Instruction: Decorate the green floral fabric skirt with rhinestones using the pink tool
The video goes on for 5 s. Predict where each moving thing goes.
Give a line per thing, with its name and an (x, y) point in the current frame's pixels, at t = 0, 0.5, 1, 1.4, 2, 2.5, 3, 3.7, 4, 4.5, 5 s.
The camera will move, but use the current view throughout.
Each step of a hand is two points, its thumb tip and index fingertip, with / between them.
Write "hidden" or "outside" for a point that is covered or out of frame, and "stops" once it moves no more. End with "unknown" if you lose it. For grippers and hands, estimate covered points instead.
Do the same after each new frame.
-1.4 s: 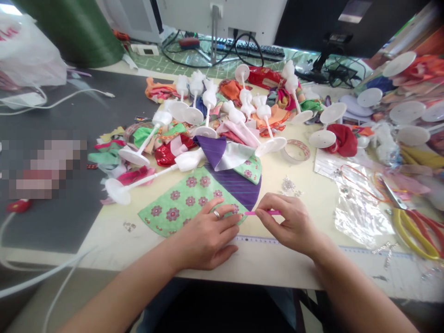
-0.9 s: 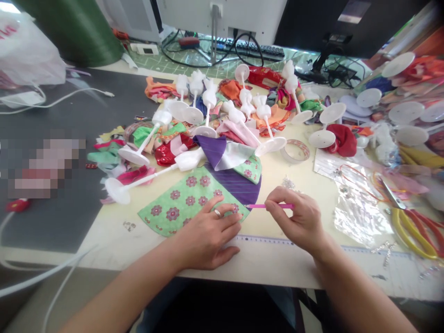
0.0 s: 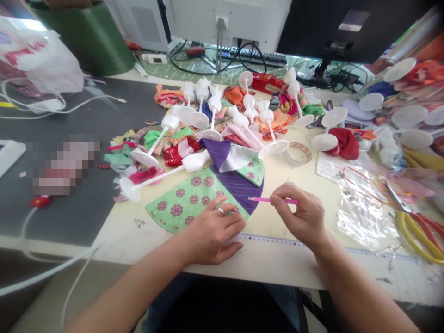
green floral and purple fabric skirt: (212, 190) (213, 193) (214, 193) (209, 196) (207, 202) (221, 205) (210, 203) (197, 195) (202, 195) stops
pink rhinestone picker pen: (273, 200) (280, 200) hidden hidden hidden (328, 172) (322, 240) (258, 215) hidden hidden hidden
left hand: (242, 242)/(247, 226) (220, 265)/(232, 246) (214, 225)/(216, 225) (198, 238)/(200, 243) (192, 230)/(191, 236) (193, 224)/(191, 232) (150, 95)/(155, 100) (186, 225)/(184, 212) (203, 248)/(204, 233) (187, 223)/(184, 208) (201, 214)/(203, 205)
right hand: (273, 198)/(275, 205) (283, 192)/(283, 203) (300, 180)/(288, 191) (237, 178)/(235, 168) (251, 162)/(253, 169) (297, 168)/(298, 177) (286, 239)/(304, 261) (255, 210)/(258, 215) (262, 170)/(259, 165) (244, 204)/(247, 206) (238, 173)/(240, 175)

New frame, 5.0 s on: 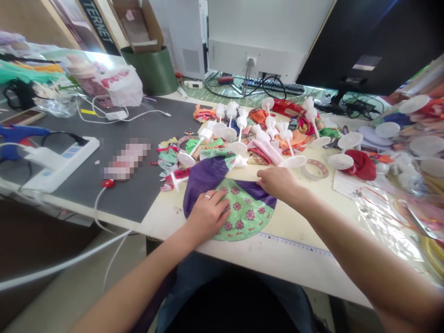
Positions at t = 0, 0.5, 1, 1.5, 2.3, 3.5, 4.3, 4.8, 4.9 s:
green floral and purple fabric skirt: (228, 198) (227, 198) (227, 199) (227, 198) (233, 195) (232, 196) (238, 197) stops
left hand: (229, 209)/(230, 203) (228, 210)/(230, 202) (229, 210)/(230, 202) (229, 209)/(230, 203) (235, 215)/(235, 205) (221, 219)/(221, 209) (221, 231)/(225, 222) (225, 229)/(229, 220) (227, 221)/(232, 213)
right hand: (261, 179)/(262, 182) (268, 184)/(268, 184) (258, 192)/(256, 190) (255, 192)/(252, 194) unknown

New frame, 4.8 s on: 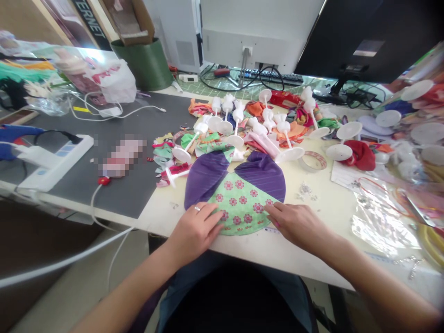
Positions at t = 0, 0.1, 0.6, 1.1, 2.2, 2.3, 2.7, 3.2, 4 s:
pink rhinestone picker pen: hidden hidden hidden (324, 194) (320, 183) (316, 187) (313, 186) (322, 183) (320, 183)
left hand: (221, 222)/(225, 214) (223, 215)/(228, 206) (226, 218)/(225, 195) (228, 214)/(228, 198) (221, 211)/(225, 201) (221, 211)/(226, 201) (221, 211)/(227, 202) (281, 204)/(286, 201) (302, 192)/(307, 196)
right hand: (276, 214)/(270, 214) (276, 208)/(273, 210) (271, 202)/(274, 203) (316, 176)/(297, 178) (310, 190)/(306, 184) (306, 195)/(301, 189) (308, 193)/(302, 190) (311, 190)/(310, 187) (313, 191)/(308, 188)

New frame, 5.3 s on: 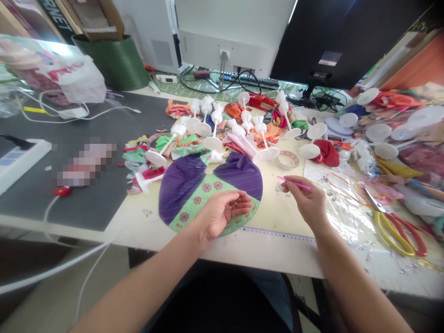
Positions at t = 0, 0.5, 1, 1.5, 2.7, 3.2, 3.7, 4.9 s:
pink rhinestone picker pen: (295, 183) (296, 185) (300, 182) (300, 169) (279, 176) stops
left hand: (239, 195)/(246, 195) (235, 199)/(241, 197) (226, 204)/(230, 199) (211, 202)/(213, 200) (207, 200)/(205, 200) stops
right hand: (287, 183)/(285, 179) (289, 187)/(287, 183) (292, 181)/(290, 178) (288, 170)/(289, 170) (274, 176)/(274, 177) stops

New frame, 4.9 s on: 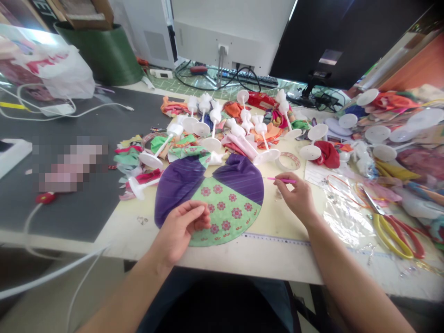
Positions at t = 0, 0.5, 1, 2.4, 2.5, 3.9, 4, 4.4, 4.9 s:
pink rhinestone picker pen: (282, 180) (282, 179) (283, 185) (197, 229) (195, 231) (194, 232) (195, 231) (204, 229) (220, 221)
left hand: (208, 207)/(206, 207) (208, 207)/(207, 208) (203, 206)/(202, 208) (172, 237)/(177, 234) (172, 237)/(177, 234) (168, 241)/(176, 233) (166, 244)/(176, 234) (167, 243)/(173, 231) (174, 222)/(184, 207)
right hand: (277, 180)/(276, 180) (279, 180)/(277, 179) (278, 185)/(277, 184) (192, 233)/(189, 234) (190, 235)/(187, 235) (190, 235)/(186, 235) (190, 233)/(187, 234) (200, 233)/(188, 231) (216, 226)/(204, 221)

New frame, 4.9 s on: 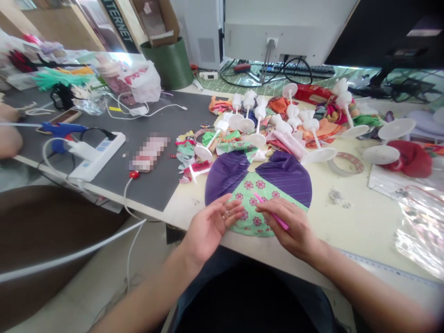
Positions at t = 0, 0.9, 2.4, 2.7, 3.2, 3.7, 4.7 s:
pink rhinestone picker pen: (271, 212) (274, 227) (253, 219) (250, 219) stops
small bunch of silver rhinestones: (226, 215) (236, 214) hidden hidden hidden hidden hidden
left hand: (225, 206)/(231, 195) (239, 207)/(242, 191) (214, 194)/(215, 195) (217, 197)/(218, 198) (222, 200)/(222, 203) (223, 209)/(227, 210) (223, 208)/(227, 209)
right hand: (266, 216)/(255, 209) (269, 229)/(262, 225) (250, 222)/(242, 215) (247, 221)/(238, 214) stops

